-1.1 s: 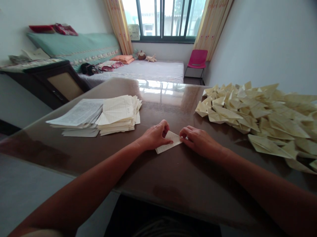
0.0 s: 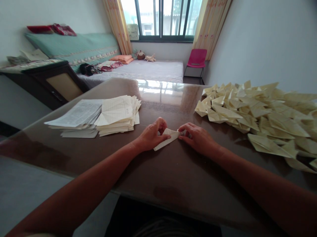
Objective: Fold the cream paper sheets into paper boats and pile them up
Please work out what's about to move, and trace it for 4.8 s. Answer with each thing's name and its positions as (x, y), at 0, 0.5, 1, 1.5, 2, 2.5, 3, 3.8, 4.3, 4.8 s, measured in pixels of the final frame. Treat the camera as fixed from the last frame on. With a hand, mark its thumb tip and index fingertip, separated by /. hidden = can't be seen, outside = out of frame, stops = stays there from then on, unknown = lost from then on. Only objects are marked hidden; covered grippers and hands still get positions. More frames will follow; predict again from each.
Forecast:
folded cream paper sheet: (169, 137) (171, 137) (175, 128) (175, 126) (175, 132) (175, 132) (175, 133) (176, 133) (175, 133) (173, 128)
left hand: (170, 137)/(165, 130) (170, 135)/(165, 129) (162, 125)/(161, 126) (163, 128)/(160, 127) (162, 135)/(162, 131) (164, 135)/(165, 135) (166, 136)/(166, 137) (167, 133)/(170, 132) (164, 133)/(167, 131) (164, 129)/(164, 129)
right hand: (181, 137)/(180, 134) (181, 136)/(180, 140) (186, 128)/(194, 135) (185, 127)/(193, 137) (184, 133)/(189, 139) (184, 133)/(189, 138) (184, 134)/(188, 138) (184, 133)/(188, 138) (184, 133)/(188, 138) (183, 130)/(187, 137)

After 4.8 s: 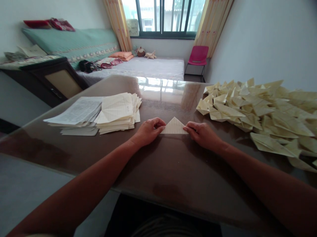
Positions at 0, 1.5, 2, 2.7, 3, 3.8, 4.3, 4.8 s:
folded cream paper sheet: (174, 126) (174, 126) (174, 126) (175, 134) stops
left hand: (165, 127)/(165, 127) (168, 126)/(164, 133) (166, 122)/(161, 135) (167, 132)/(160, 138) (169, 134)/(157, 137) (166, 137)/(173, 134) stops
right hand: (185, 128)/(189, 135) (184, 128)/(191, 136) (184, 128)/(191, 136) (184, 135)/(190, 141) (183, 136)/(190, 141) (184, 136)/(192, 137) (187, 135)/(191, 137) (187, 132)/(189, 134)

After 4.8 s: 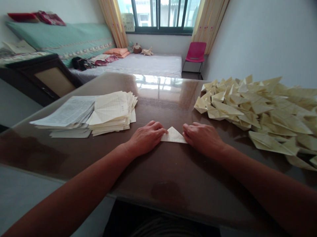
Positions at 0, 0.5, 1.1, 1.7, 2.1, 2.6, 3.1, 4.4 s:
left hand: (162, 136)/(168, 134) (162, 136)/(168, 134) (167, 140)/(168, 134) (167, 141)/(168, 133) (166, 141)/(169, 134) (166, 141)/(168, 134) (166, 141)/(168, 134) (170, 142)/(170, 135)
right hand: (185, 132)/(187, 133) (173, 149)/(169, 136) (174, 144)/(170, 135) (175, 141)/(173, 136) (178, 140)/(173, 136) (177, 140)/(173, 137) (177, 140)/(173, 136) (181, 135)/(176, 129)

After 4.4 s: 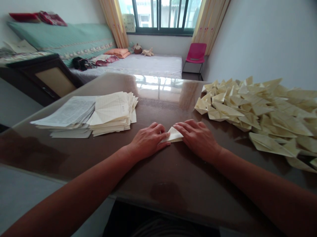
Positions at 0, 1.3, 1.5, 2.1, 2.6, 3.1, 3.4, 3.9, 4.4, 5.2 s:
folded cream paper sheet: (174, 135) (173, 140) stops
left hand: (170, 143)/(170, 136) (164, 139)/(169, 131) (164, 140)/(168, 136) (165, 145)/(166, 143) (166, 146)/(169, 145) (166, 146)/(166, 145) (166, 146)/(167, 145) (169, 148)/(175, 144) (168, 146)/(167, 145) (169, 147)/(170, 145)
right hand: (181, 136)/(176, 130) (180, 137)/(179, 133) (181, 138)/(178, 136) (185, 142)/(180, 143) (180, 139)/(169, 131) (178, 144)/(173, 140) (175, 139)/(173, 140) (177, 140)/(175, 140) (180, 147)/(176, 145) (181, 147)/(174, 147)

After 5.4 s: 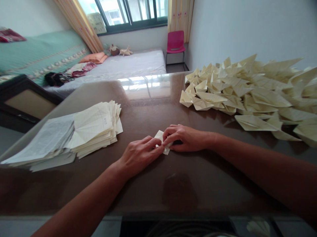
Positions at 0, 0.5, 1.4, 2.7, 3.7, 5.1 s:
folded cream paper sheet: (162, 142) (163, 143) (162, 144) (163, 142) (159, 150) (162, 137)
left hand: (160, 151)/(163, 149) (160, 148)/(159, 147) (156, 140)/(159, 136) (154, 146)/(157, 140) (157, 142)/(158, 134) (157, 136)/(159, 132)
right hand: (172, 149)/(164, 149) (167, 144)/(166, 146) (164, 136)/(161, 134) (175, 144)/(169, 140) (165, 144)/(165, 143) (169, 138)/(172, 141)

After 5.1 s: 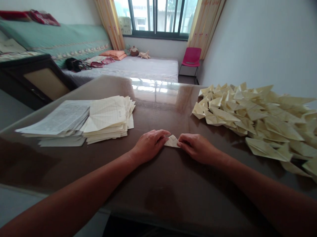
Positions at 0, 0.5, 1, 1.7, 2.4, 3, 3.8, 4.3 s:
left hand: (168, 139)/(170, 136) (167, 137)/(170, 134) (168, 140)/(171, 135) (169, 147)/(173, 143) (160, 148)/(166, 144) (166, 143)/(170, 140) (171, 142)/(175, 130) (171, 142)/(176, 129)
right hand: (179, 144)/(180, 147) (179, 142)/(183, 146) (177, 141)/(183, 145) (180, 147)/(174, 142) (190, 152)/(185, 152) (176, 147)/(175, 142) (176, 144)/(169, 136) (174, 146)/(167, 136)

